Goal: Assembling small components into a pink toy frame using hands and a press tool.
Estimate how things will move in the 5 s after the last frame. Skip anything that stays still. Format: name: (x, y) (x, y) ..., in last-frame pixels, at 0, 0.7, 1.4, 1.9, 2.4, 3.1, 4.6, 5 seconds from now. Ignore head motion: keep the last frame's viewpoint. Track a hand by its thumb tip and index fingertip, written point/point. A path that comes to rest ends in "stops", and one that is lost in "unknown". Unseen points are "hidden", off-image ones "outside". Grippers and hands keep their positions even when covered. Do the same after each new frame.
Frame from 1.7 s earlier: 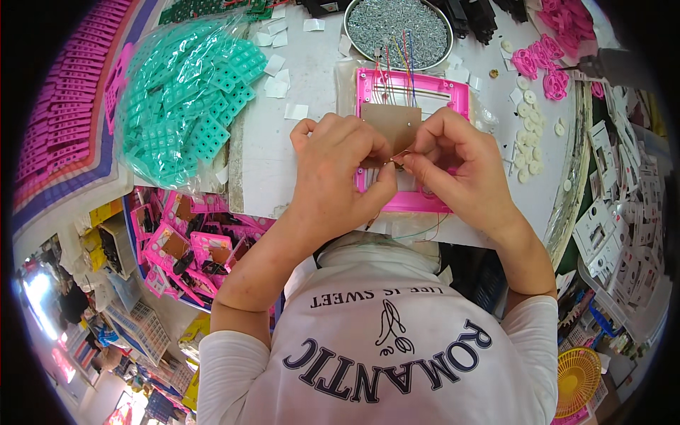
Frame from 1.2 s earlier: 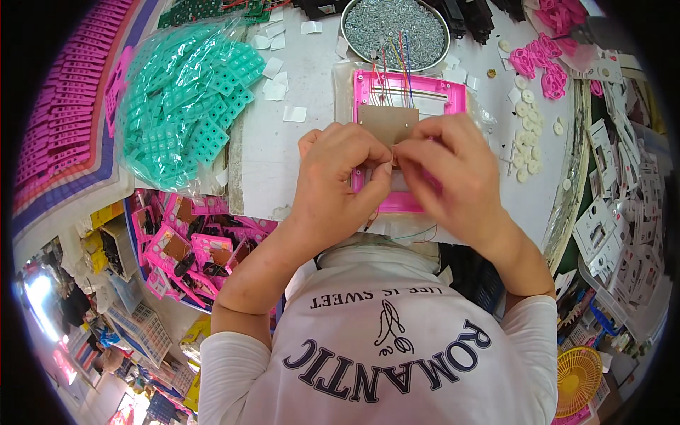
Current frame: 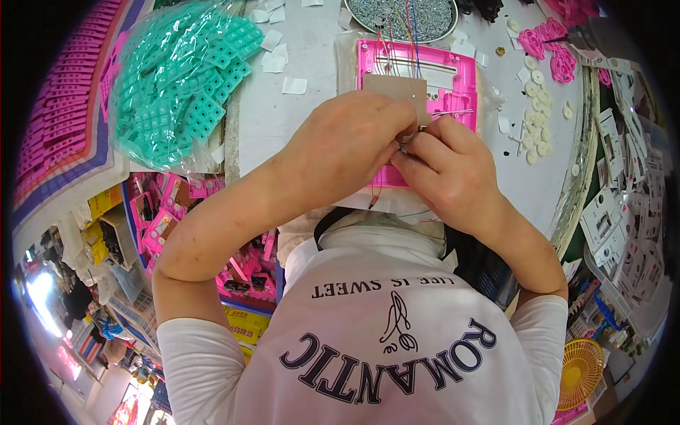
small copper-colored circuit board: (402, 147) (392, 148) (392, 150) (382, 157) (372, 151) hidden hidden hidden
left hand: (390, 145)/(400, 131) (382, 143)/(392, 128) (386, 128)/(388, 109) (372, 214)/(358, 208) (353, 111)/(357, 128) (391, 149)/(397, 160) (405, 176)/(430, 163) (395, 196)/(421, 182)
right hand: (413, 175)/(403, 157) (405, 178)/(396, 158) (407, 182)/(391, 162) (407, 183)/(392, 159) (391, 196)/(380, 147) (402, 187)/(410, 156) (445, 197)/(443, 186) (441, 200)/(450, 189)

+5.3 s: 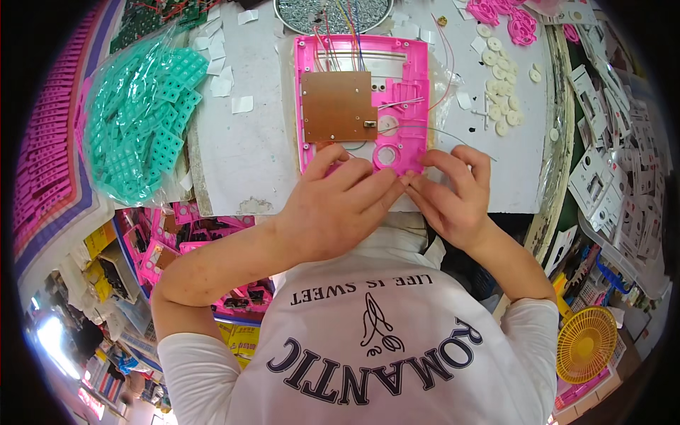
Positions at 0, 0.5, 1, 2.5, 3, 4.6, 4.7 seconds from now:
left hand: (372, 209)/(399, 182) (378, 208)/(400, 181) (308, 37)/(298, 26) (295, 54)/(290, 45) (334, 46)/(335, 37) (345, 53)/(344, 45) (353, 53)/(352, 45)
right hand: (414, 189)/(416, 175) (362, 59)/(379, 59) (364, 81)/(362, 75) (350, 97)/(343, 87) (371, 64)/(346, 40) (390, 120)/(394, 113) (389, 121)/(393, 113)

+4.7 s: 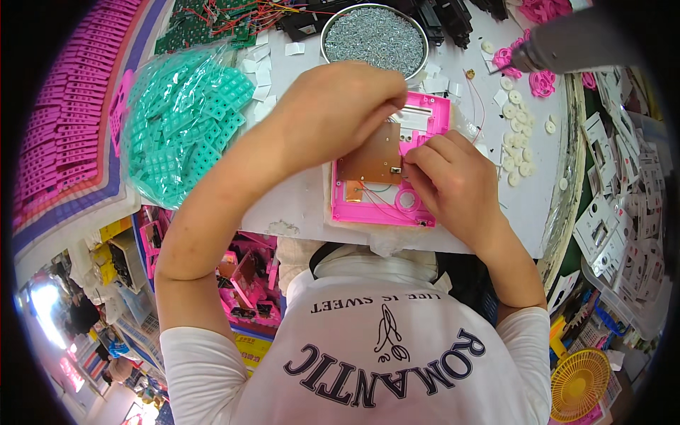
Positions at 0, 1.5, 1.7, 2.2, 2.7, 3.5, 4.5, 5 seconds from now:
left hand: (388, 104)/(388, 96) (398, 126)/(392, 123) (399, 124)/(395, 121) (398, 119)/(395, 115) (402, 106)/(402, 98) (384, 117)/(379, 83) (379, 138)/(384, 131) (371, 129)/(369, 123)
right hand: (413, 168)/(416, 162) (419, 142)/(422, 134) (417, 140)/(419, 133) (420, 159)/(411, 136) (419, 165)/(407, 130) (389, 109)/(392, 101) (419, 162)/(400, 113) (470, 30)/(479, 25)

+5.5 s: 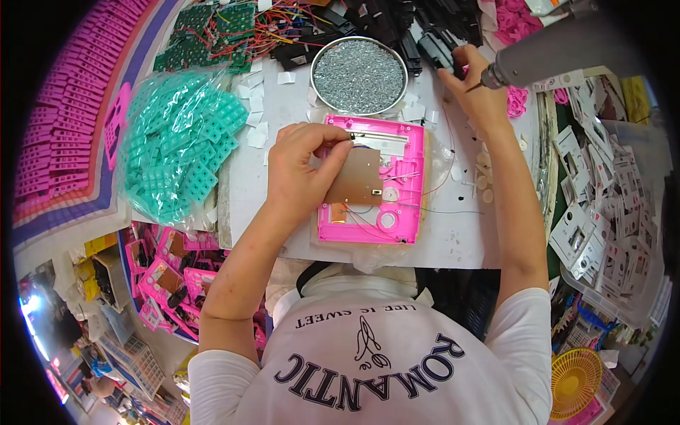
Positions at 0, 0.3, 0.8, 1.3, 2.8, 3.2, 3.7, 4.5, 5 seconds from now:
black plastic mechanism: (442, 53) (531, 104) (376, 210) (364, 216) (377, 177) (379, 175) (377, 176) (372, 178) (363, 181)
left hand: (343, 146)/(341, 139) (338, 143)/(335, 135) (344, 138)/(343, 129) (344, 141)/(343, 134) (352, 160)/(354, 151) (355, 159)/(355, 152) (353, 158)/(354, 150) (360, 168)/(353, 165) (363, 162)/(355, 156)
right hand: (445, 71)/(461, 54) (540, 97)/(550, 80) (382, 205)/(380, 160) (393, 230)/(402, 170) (395, 195)/(389, 157) (399, 192)/(390, 156) (397, 192)/(387, 155) (396, 191)/(379, 168) (395, 198)/(375, 161)

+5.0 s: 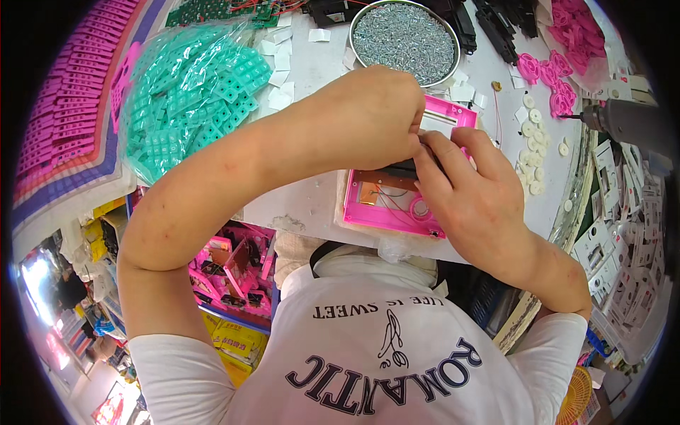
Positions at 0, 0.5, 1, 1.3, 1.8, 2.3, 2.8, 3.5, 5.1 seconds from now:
black plastic mechanism: (406, 164) (420, 160) (420, 160) (420, 160) (420, 160) (416, 161) (413, 163) (423, 159) (418, 108)
gray electric screwdriver: (635, 121) (635, 121) (555, 10) (581, 38) (606, 271) (604, 230) (581, 191) (626, 136) hidden
left hand: (405, 140)/(396, 131) (408, 49)/(397, 45) (425, 30)/(409, 26) (440, 38)/(429, 33) (415, 191)/(428, 183) (405, 185)/(403, 144) (401, 187)/(395, 150) (403, 181)/(397, 143) (403, 44)/(392, 40)
right hand: (436, 186)/(421, 143) (459, 177)/(479, 115) unknown

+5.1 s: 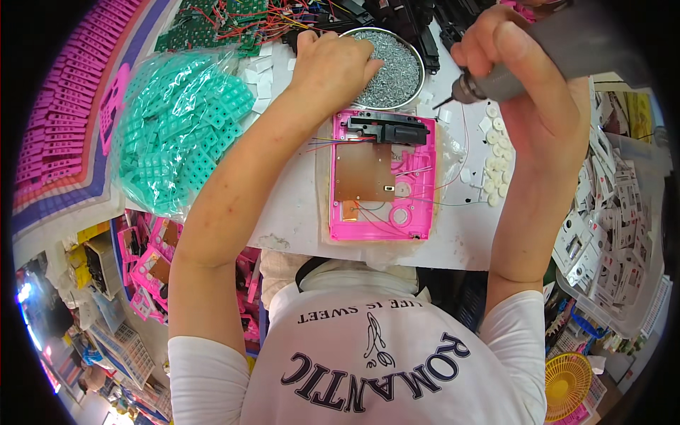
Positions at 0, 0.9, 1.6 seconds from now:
gray electric screwdriver: (563, 49) (581, 144) (524, 67)
left hand: (371, 70)/(361, 67) (407, 146)/(403, 136) (396, 147)/(403, 121)
right hand: (538, 50)/outside (523, 131)/(527, 72) (448, 77)/(433, 45)

